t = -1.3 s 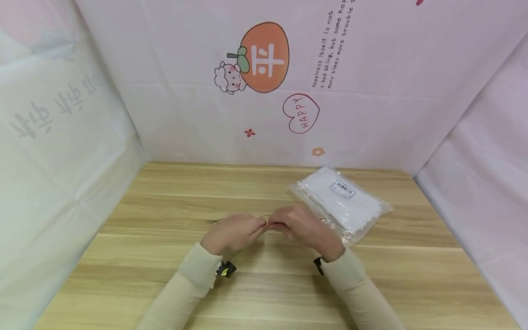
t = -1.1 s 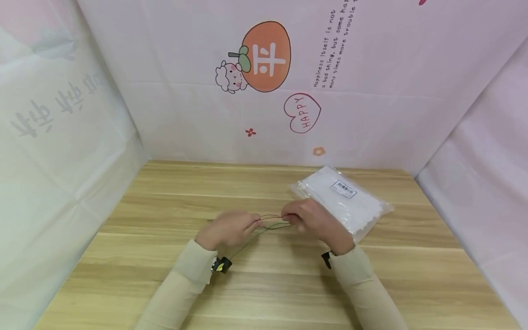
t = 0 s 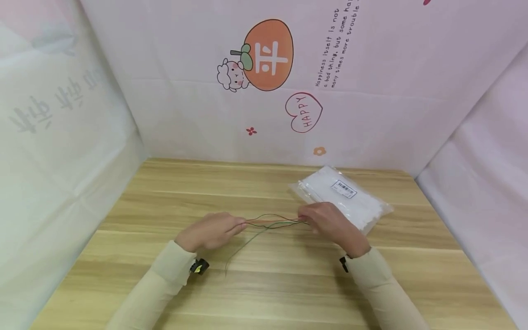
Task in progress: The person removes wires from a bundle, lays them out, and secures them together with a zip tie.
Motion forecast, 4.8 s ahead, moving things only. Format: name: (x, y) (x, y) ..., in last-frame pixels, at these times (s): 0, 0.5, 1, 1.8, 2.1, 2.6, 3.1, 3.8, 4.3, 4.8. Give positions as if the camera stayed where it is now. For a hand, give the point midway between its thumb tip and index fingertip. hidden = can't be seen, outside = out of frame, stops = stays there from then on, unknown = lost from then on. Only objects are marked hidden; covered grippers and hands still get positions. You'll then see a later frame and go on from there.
left hand: (248, 228) (233, 225) (225, 224) (215, 229) (217, 226) (218, 230) (217, 233) (217, 233) (219, 231) (220, 229)
right hand: (310, 219) (325, 218) (327, 217) (332, 219) (334, 220) (335, 221) (337, 222) (340, 221) (340, 224) (336, 224)

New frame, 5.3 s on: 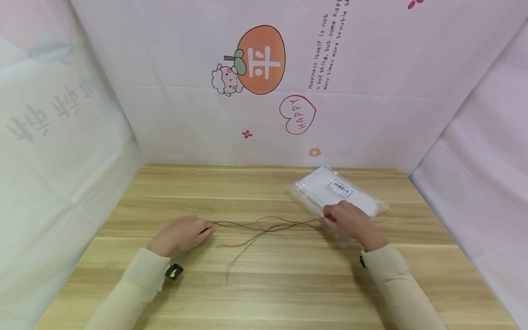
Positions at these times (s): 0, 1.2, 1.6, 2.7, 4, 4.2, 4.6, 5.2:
left hand: (217, 234) (257, 235) (263, 236) (267, 239) (226, 228) (221, 232) stops
right hand: (330, 224) (277, 229) (269, 231) (274, 234) (322, 220) (320, 220) (319, 223) (323, 227)

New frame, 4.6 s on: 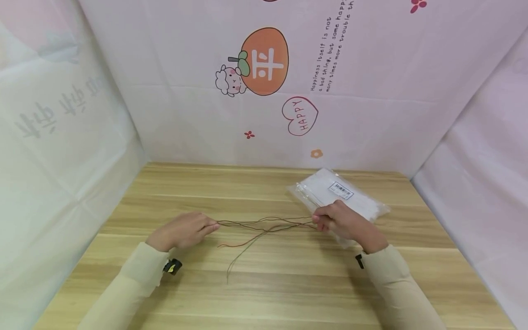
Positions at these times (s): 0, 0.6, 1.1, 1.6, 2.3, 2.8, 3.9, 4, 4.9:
left hand: (223, 228) (222, 228) (220, 233) (212, 236) (222, 233) (243, 232) (265, 237) (265, 237) (262, 239)
right hand: (321, 224) (324, 228) (326, 228) (328, 229) (324, 228) (301, 230) (280, 233) stops

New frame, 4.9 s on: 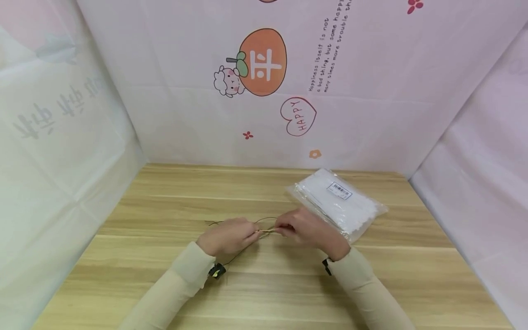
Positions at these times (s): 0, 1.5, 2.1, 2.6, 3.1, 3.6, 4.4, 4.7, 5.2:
left hand: (261, 240) (225, 236) (220, 237) (217, 239) (218, 234) (231, 232) (257, 235) (262, 237) (264, 240)
right hand: (282, 231) (311, 222) (315, 226) (318, 226) (314, 228) (315, 225) (282, 229) (272, 231) (273, 235)

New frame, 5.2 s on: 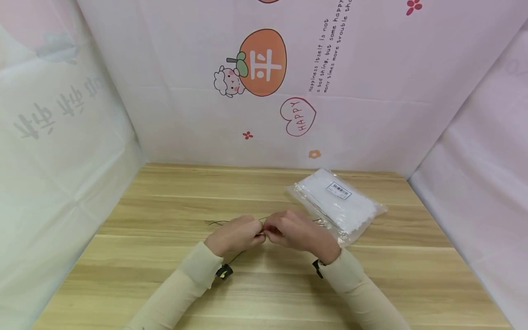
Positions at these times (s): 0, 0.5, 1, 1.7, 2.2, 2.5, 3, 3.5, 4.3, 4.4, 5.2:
left hand: (264, 239) (263, 239) (264, 240) (262, 240) (262, 239) (261, 238) (256, 236) (239, 235) (238, 235) (234, 235) (224, 237)
right hand: (273, 234) (271, 234) (271, 235) (270, 236) (269, 235) (280, 229) (281, 226) (302, 219) (306, 223) (309, 221) (324, 220)

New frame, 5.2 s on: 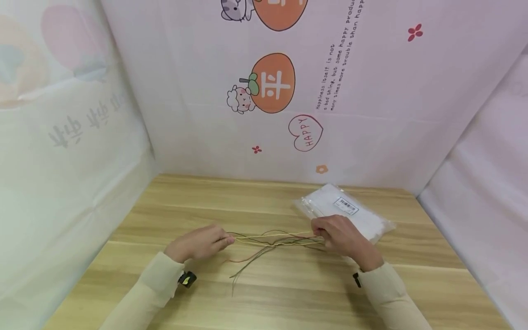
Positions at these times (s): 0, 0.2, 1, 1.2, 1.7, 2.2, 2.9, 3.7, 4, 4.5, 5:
left hand: (231, 245) (231, 246) (231, 251) (230, 251) (227, 251) (224, 253) (225, 248) (249, 241) (258, 241) (274, 246) (271, 246)
right hand: (329, 232) (330, 233) (331, 235) (330, 236) (327, 237) (326, 238) (320, 243) (308, 236) (295, 239) (276, 242) (281, 240)

